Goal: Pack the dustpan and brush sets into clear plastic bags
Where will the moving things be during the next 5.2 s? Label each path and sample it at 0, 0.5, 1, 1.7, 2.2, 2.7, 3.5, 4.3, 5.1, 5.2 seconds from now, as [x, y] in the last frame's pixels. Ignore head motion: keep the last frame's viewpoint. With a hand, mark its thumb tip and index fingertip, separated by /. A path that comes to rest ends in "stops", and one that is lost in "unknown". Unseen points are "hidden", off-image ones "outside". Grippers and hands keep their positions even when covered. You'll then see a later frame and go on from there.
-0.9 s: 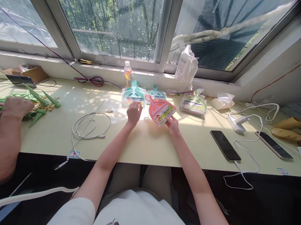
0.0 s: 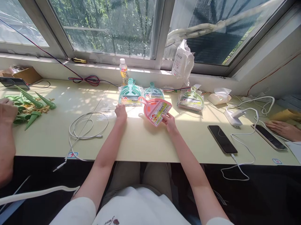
pink dustpan and brush set: [156, 110] [156, 110] [154, 112] [158, 110] [157, 110] [158, 106] [163, 105] [161, 108] stops
clear plastic bag: [114, 112] [129, 98] [142, 96] [147, 96] [150, 94] [153, 90] [163, 105] [161, 108] stops
left hand: [124, 108]/[126, 107] [133, 108]/[137, 101] [140, 110]/[146, 102] [138, 109]/[142, 101] [146, 112]/[153, 107] [144, 102]/[144, 98] [160, 116]/[164, 113] [157, 116]/[157, 110] stops

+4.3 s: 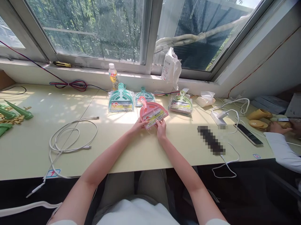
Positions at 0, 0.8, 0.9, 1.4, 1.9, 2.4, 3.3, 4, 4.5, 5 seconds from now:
pink dustpan and brush set: [152, 113] [152, 112] [152, 112] [141, 110] [147, 114] [147, 116] [149, 115] [149, 113] [185, 104] [181, 100]
yellow printed label card: [155, 119] [155, 118] [154, 118] [143, 114] [149, 119] [148, 121] [149, 119] [148, 119] [184, 109] [179, 105]
clear plastic bag: [152, 114] [152, 114] [152, 114] [141, 111] [148, 115] [147, 117] [149, 115] [148, 115] [184, 105] [181, 102]
left hand: [150, 121]/[149, 115] [150, 121]/[147, 114] [150, 121]/[147, 114] [136, 116]/[137, 112] [141, 121]/[143, 119] [141, 123]/[142, 121] [146, 123]/[144, 114] [144, 118]/[139, 108] [135, 110]/[135, 110] [137, 112]/[138, 113]
right hand: [156, 119]/[158, 117] [154, 120]/[157, 118] [154, 120]/[157, 118] [160, 117]/[162, 112] [163, 115]/[162, 116] [160, 116]/[162, 119] [161, 118]/[161, 116] [156, 123]/[161, 116] [190, 113]/[195, 109] [187, 106]/[191, 104]

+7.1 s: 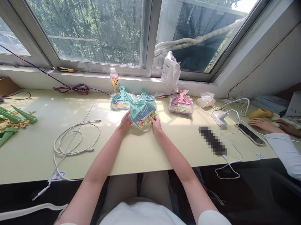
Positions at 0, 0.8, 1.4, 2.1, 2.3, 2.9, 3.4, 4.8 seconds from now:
teal dustpan: [142, 114] [153, 110] [139, 115] [146, 118] [150, 122] [145, 117] [151, 127] [161, 132]
teal hand brush: [142, 114] [154, 110] [139, 116] [145, 122] [146, 127] [162, 120] [178, 134] [163, 132]
yellow printed label card: [147, 119] [160, 116] [167, 122] [188, 130] stops
clear plastic bag: [135, 111] [103, 112] [106, 117] stops
left hand: [132, 110]/[136, 110] [102, 111]/[93, 109] [132, 110]/[135, 110] [140, 112]/[143, 113] [142, 114]/[145, 116] [135, 109]/[137, 109] [137, 116]/[138, 121] [144, 124]/[148, 124]
right hand: [149, 115]/[150, 117] [159, 113]/[162, 113] [164, 121]/[165, 117] [145, 119]/[147, 117] [143, 121]/[145, 120] [161, 114]/[162, 116] [176, 129]/[177, 128] [158, 127]/[157, 125]

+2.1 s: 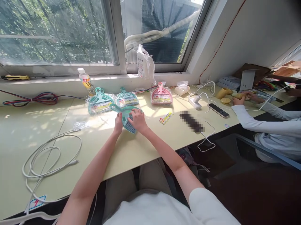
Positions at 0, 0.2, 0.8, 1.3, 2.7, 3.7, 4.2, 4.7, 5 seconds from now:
teal dustpan: [129, 117] [134, 119] [128, 116] [136, 124] [147, 127] [120, 126] [139, 124] [141, 123] [142, 123]
teal hand brush: [130, 121] [131, 125] [144, 116] [163, 124] [148, 126] [158, 125] [157, 117] [142, 123] [142, 124]
left hand: [121, 112]/[125, 112] [124, 113]/[128, 115] [115, 110]/[119, 109] [120, 116]/[121, 121] [129, 122]/[133, 122] [101, 115]/[106, 109] [118, 122]/[123, 117] [124, 123]/[131, 118] [126, 125]/[133, 122]
right hand: [128, 118]/[130, 115] [127, 120]/[129, 119] [141, 109]/[143, 111] [160, 120]/[161, 119] [143, 122]/[142, 121] [153, 123]/[155, 122] [151, 114]/[154, 116] [136, 122]/[136, 122] [135, 122]/[136, 122]

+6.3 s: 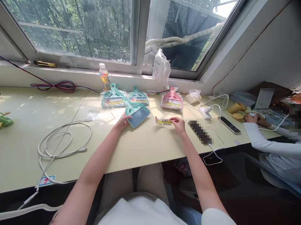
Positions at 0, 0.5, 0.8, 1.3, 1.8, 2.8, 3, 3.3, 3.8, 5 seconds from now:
teal dustpan: [136, 114] [135, 113] [136, 114] [135, 111] [131, 115] [134, 114] [133, 112] [134, 112] [134, 111] [139, 107]
teal hand brush: [137, 115] [136, 113] [136, 114] [136, 111] [132, 115] [135, 114] [134, 112] [135, 112] [135, 111] [139, 108]
yellow printed label card: [164, 121] [138, 120] [138, 119] [138, 115] [136, 117] [137, 117] [137, 115] [138, 116] [137, 115] [141, 113]
clear plastic bag: [97, 116] [97, 116] [97, 116] [97, 116] [101, 116] [114, 101] [116, 95] [123, 96] [128, 98] [135, 100]
left hand: [132, 117]/[131, 108] [132, 118]/[133, 108] [135, 119]/[135, 109] [135, 116]/[131, 107] [110, 114]/[107, 112] [118, 110]/[107, 99] [119, 108]/[97, 102] [122, 114]/[113, 101] [125, 111]/[129, 110] [130, 110]/[133, 108]
right hand: [169, 120]/[169, 120] [145, 111]/[142, 111] [147, 112]/[145, 111] [140, 114]/[141, 112] [138, 116]/[139, 114] [138, 116]/[140, 115] [138, 115]/[141, 114] [138, 115]/[141, 113] [139, 114]/[141, 112] [141, 112]/[144, 112]

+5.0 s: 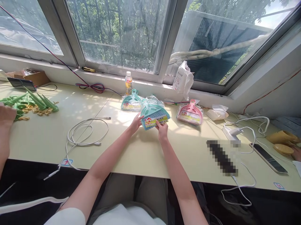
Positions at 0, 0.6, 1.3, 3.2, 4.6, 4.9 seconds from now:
teal dustpan: [154, 114] [156, 113] [151, 123] [151, 126] [150, 125] [155, 115]
teal hand brush: [155, 114] [156, 115] [151, 124] [152, 126] [151, 125] [155, 116]
yellow printed label card: [156, 120] [158, 120] [154, 126] [155, 129] [154, 126] [156, 120]
clear plastic bag: [152, 106] [154, 110] [149, 122] [151, 125] [150, 124] [155, 115]
left hand: [146, 115]/[149, 113] [151, 118]/[144, 110] [150, 124]/[153, 122] [150, 129]/[154, 127] [151, 130]/[152, 128] [142, 116]/[136, 110]
right hand: [156, 119]/[158, 119] [157, 120]/[160, 118] [153, 125]/[154, 123] unknown

